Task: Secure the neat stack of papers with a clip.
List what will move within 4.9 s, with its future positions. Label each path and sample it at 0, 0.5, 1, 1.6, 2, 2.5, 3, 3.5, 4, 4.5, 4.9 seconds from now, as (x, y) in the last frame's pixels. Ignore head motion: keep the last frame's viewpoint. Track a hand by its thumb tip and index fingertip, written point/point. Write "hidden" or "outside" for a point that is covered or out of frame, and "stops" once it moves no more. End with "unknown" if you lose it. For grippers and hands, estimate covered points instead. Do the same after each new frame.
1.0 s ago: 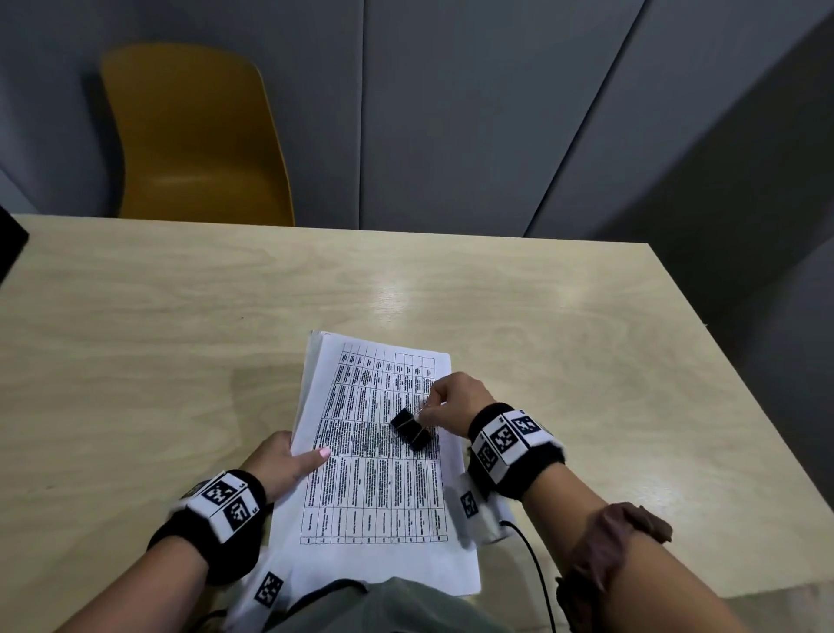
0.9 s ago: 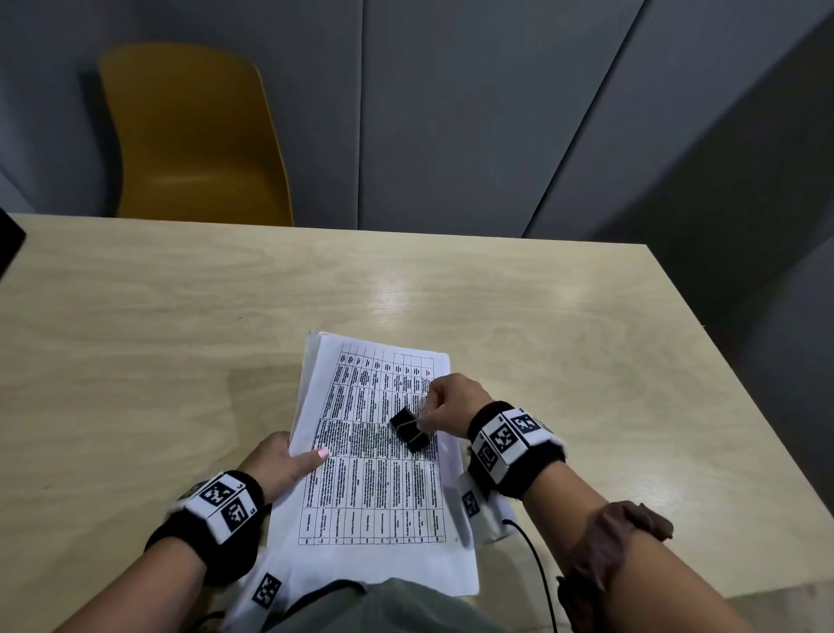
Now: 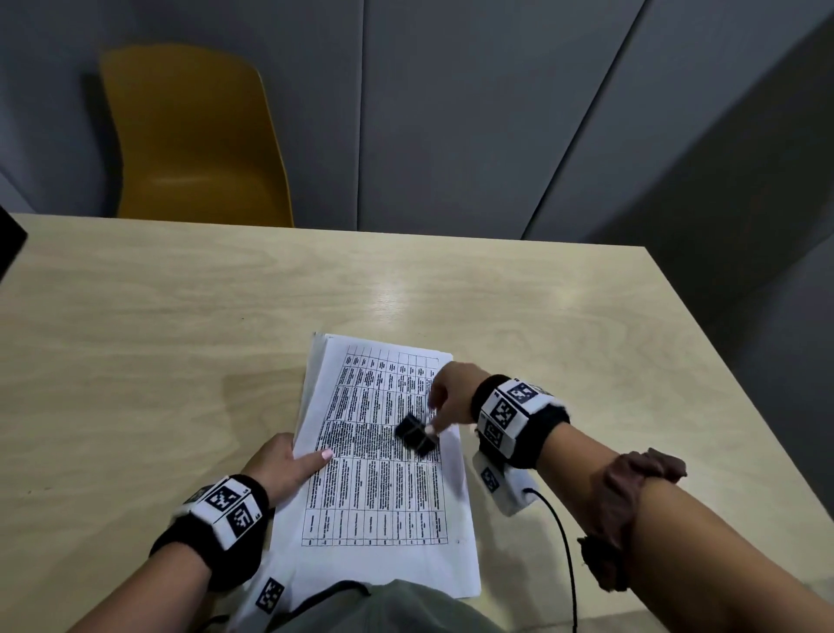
stack of printed papers: (377, 458) (383, 467) (382, 470) (382, 470) (382, 470) (377, 468) (378, 470) (376, 470) (376, 470) (359, 447) (356, 421)
black binder clip: (416, 435) (417, 346) (396, 359) (395, 363) (395, 362) (396, 366) (405, 374) (396, 365) (391, 360) (351, 344) (346, 328)
left hand: (331, 447)/(308, 443) (332, 454)/(317, 468) (332, 458)/(317, 473) (333, 459)/(318, 473) (341, 465)/(321, 473) (347, 368)/(364, 358) (357, 371)/(373, 365) (351, 361)/(358, 353) (353, 361)/(354, 354) (304, 421)/(307, 413) (304, 385)/(278, 355)
right hand: (427, 430)/(432, 409) (435, 333)/(424, 318) (406, 385)/(380, 326) (391, 382)/(377, 354) (398, 385)/(380, 362) (401, 389)/(379, 333) (407, 399)/(388, 388) (382, 428)/(387, 370) (393, 360)/(390, 346) (419, 369)/(444, 335) (430, 407)/(436, 393)

